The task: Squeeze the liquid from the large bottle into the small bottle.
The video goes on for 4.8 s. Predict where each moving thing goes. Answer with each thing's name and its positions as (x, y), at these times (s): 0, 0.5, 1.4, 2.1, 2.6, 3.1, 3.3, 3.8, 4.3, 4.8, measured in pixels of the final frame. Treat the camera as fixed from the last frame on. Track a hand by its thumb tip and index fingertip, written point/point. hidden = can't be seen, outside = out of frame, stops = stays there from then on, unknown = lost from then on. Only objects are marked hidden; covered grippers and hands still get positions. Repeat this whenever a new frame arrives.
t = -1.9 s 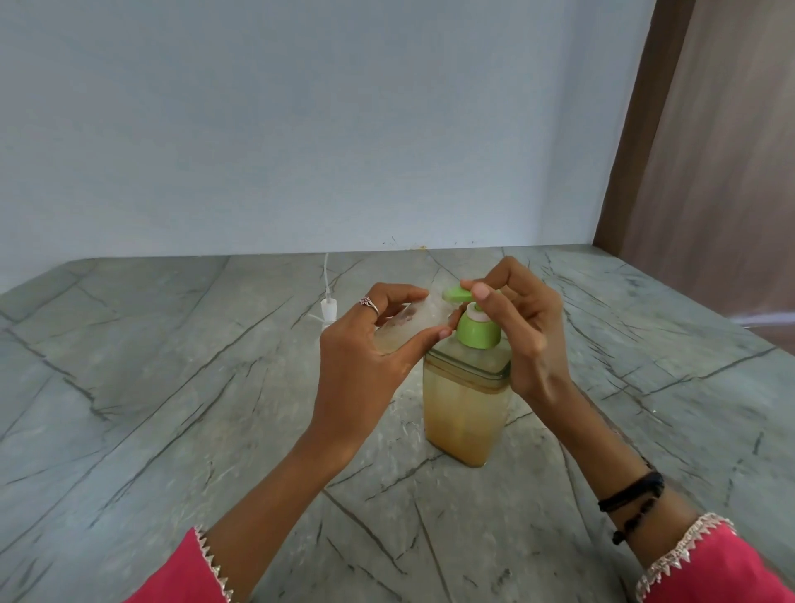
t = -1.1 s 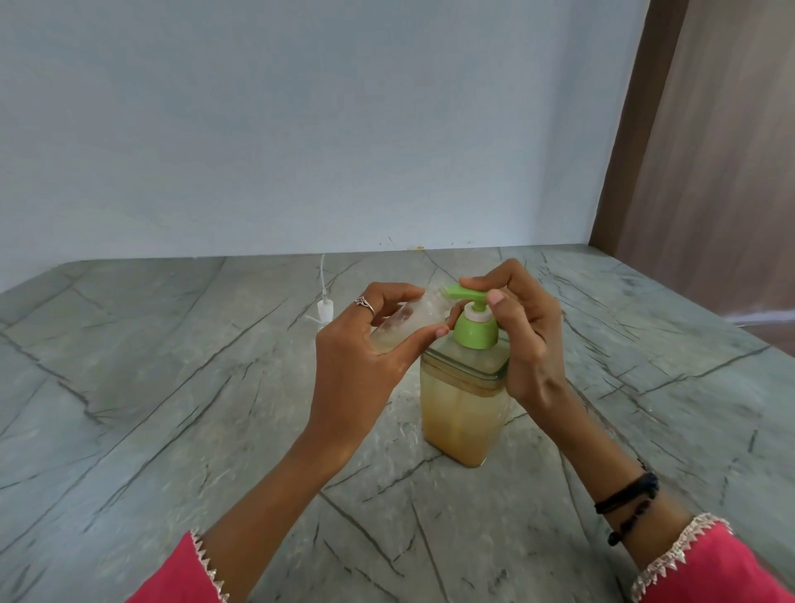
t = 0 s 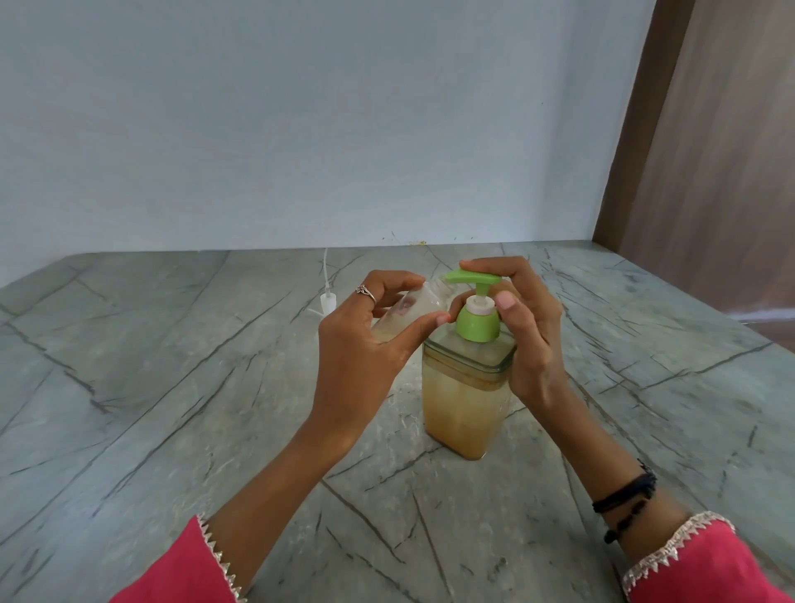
right hand: (491, 283)/(464, 262) (484, 276)/(467, 278) (462, 303)/(458, 281) (419, 389)/(449, 262) (432, 356)/(448, 265) (432, 352)/(450, 266) (458, 302)/(452, 265) (457, 306)/(458, 273) (459, 306)/(459, 277) (488, 265)/(459, 276)

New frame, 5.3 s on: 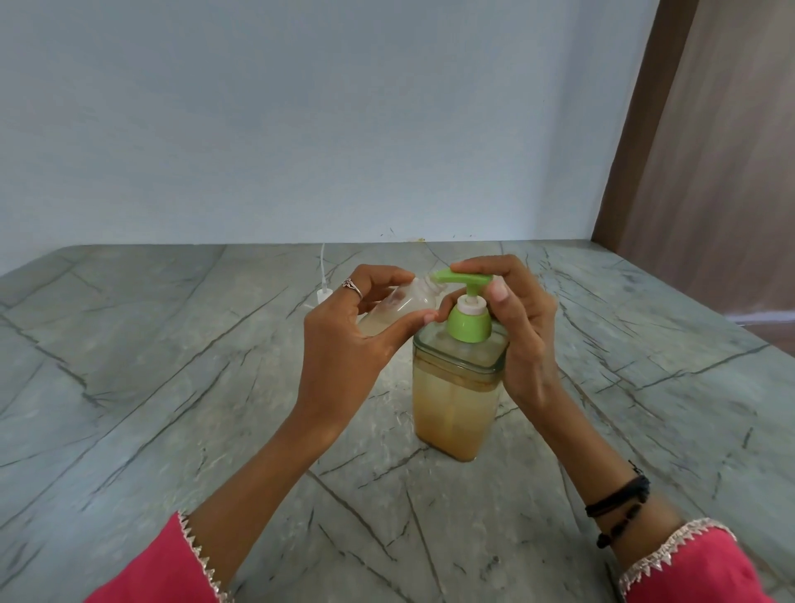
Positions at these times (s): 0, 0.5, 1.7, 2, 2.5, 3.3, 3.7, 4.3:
right hand: (487, 266)/(452, 265) (483, 263)/(466, 285) (490, 284)/(455, 261) (485, 268)/(454, 271) (483, 287)/(455, 267) (484, 282)/(459, 261) (493, 258)/(460, 271) (498, 268)/(460, 263)

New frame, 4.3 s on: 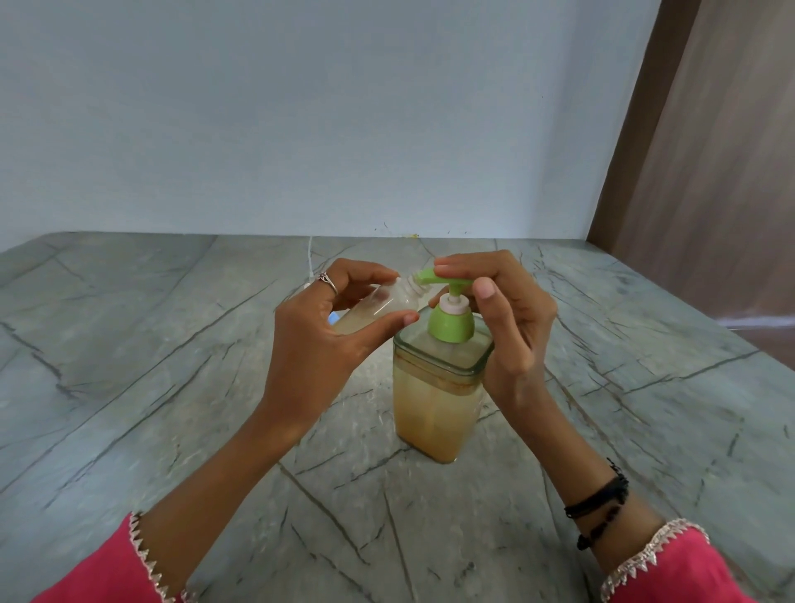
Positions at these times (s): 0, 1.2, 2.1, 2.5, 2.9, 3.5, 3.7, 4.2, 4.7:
right hand: (482, 265)/(443, 259) (467, 251)/(446, 286) (471, 259)/(441, 269) (460, 288)/(443, 266) (391, 380)/(423, 257) (399, 349)/(425, 276) (399, 347)/(429, 267) (402, 346)/(429, 265) (403, 348)/(431, 260)

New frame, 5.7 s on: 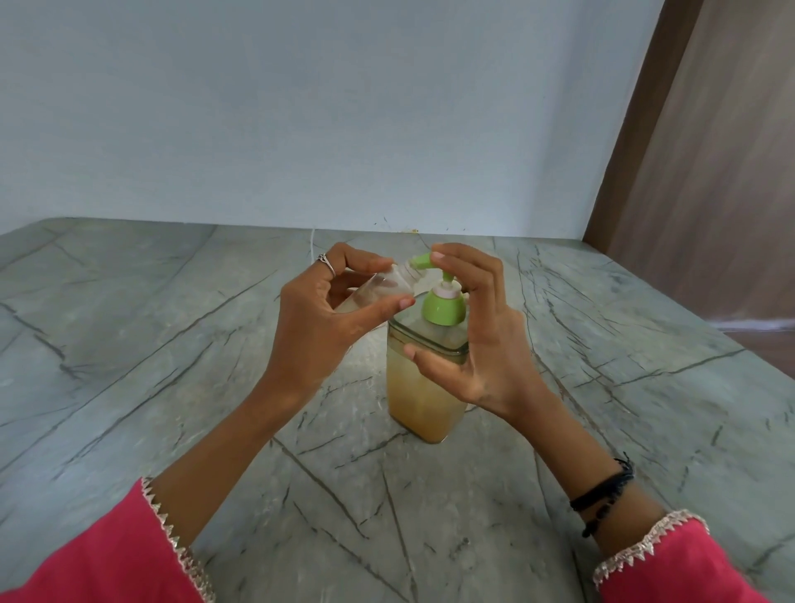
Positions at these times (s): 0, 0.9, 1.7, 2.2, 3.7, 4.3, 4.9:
right hand: (401, 340)/(432, 248) (407, 329)/(441, 258) (406, 326)/(438, 256) (404, 331)/(438, 251) (412, 324)/(439, 261) (395, 348)/(440, 247) (400, 333)/(442, 250)

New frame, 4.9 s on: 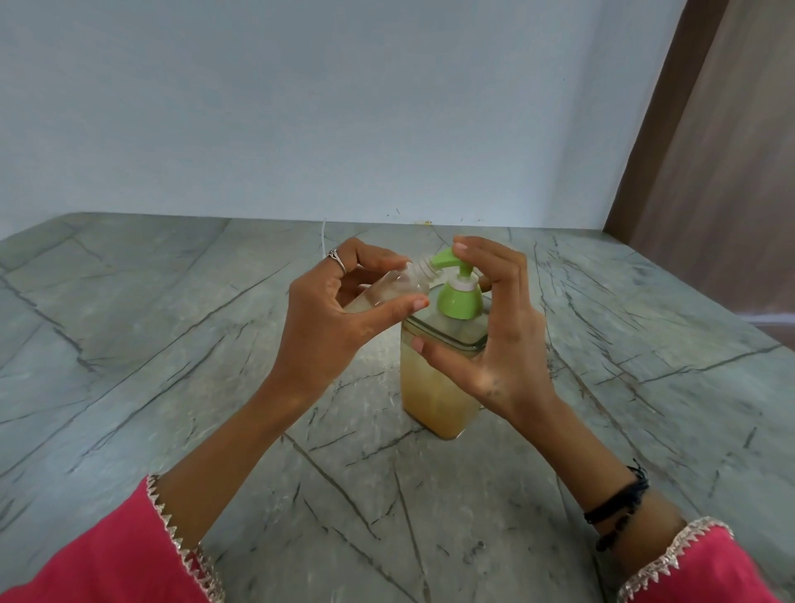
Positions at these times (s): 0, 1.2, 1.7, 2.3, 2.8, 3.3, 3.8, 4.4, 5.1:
left hand: (429, 296)/(406, 259) (429, 298)/(407, 257) (427, 298)/(405, 258) (429, 298)/(407, 261) (428, 297)/(407, 260) (429, 299)/(406, 259) (434, 301)/(407, 261) (432, 297)/(406, 259) (433, 302)/(385, 241)

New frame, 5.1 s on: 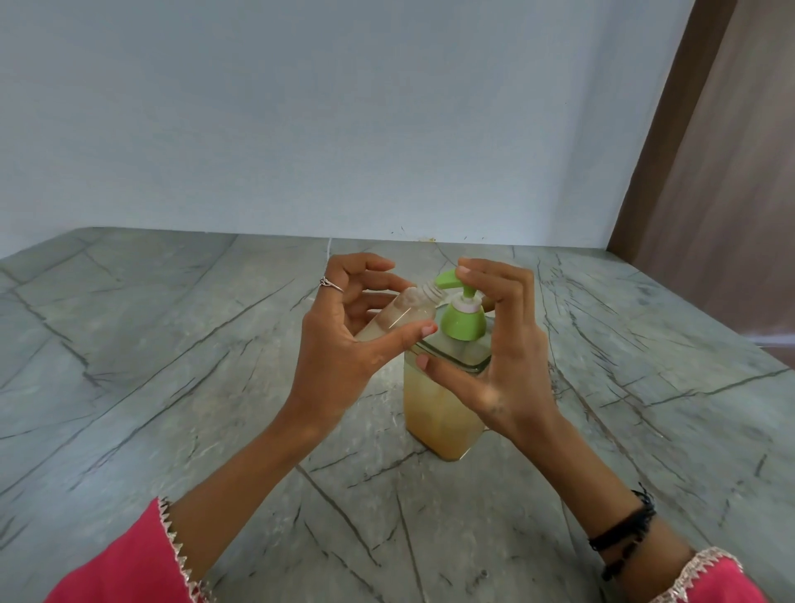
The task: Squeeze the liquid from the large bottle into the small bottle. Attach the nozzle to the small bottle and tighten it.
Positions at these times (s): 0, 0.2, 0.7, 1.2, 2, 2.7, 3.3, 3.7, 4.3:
small clear plastic bottle: (396, 317) (396, 316) (398, 317) (395, 316) (396, 312) (361, 314) (263, 328) (257, 342) (270, 354)
left hand: (437, 324)/(390, 263) (438, 321)/(386, 257) (440, 323)/(384, 253) (436, 323)/(381, 252) (438, 316)/(381, 253) (399, 316)/(340, 239) (290, 309)/(231, 259) (282, 323)/(232, 281) (295, 341)/(251, 296)
right hand: (416, 343)/(460, 262) (417, 344)/(458, 271) (415, 343)/(461, 262) (417, 342)/(455, 275) (415, 341)/(457, 261) (449, 284)/(453, 250) (357, 303)/(335, 278) (376, 307)/(383, 291) (367, 309)/(367, 312)

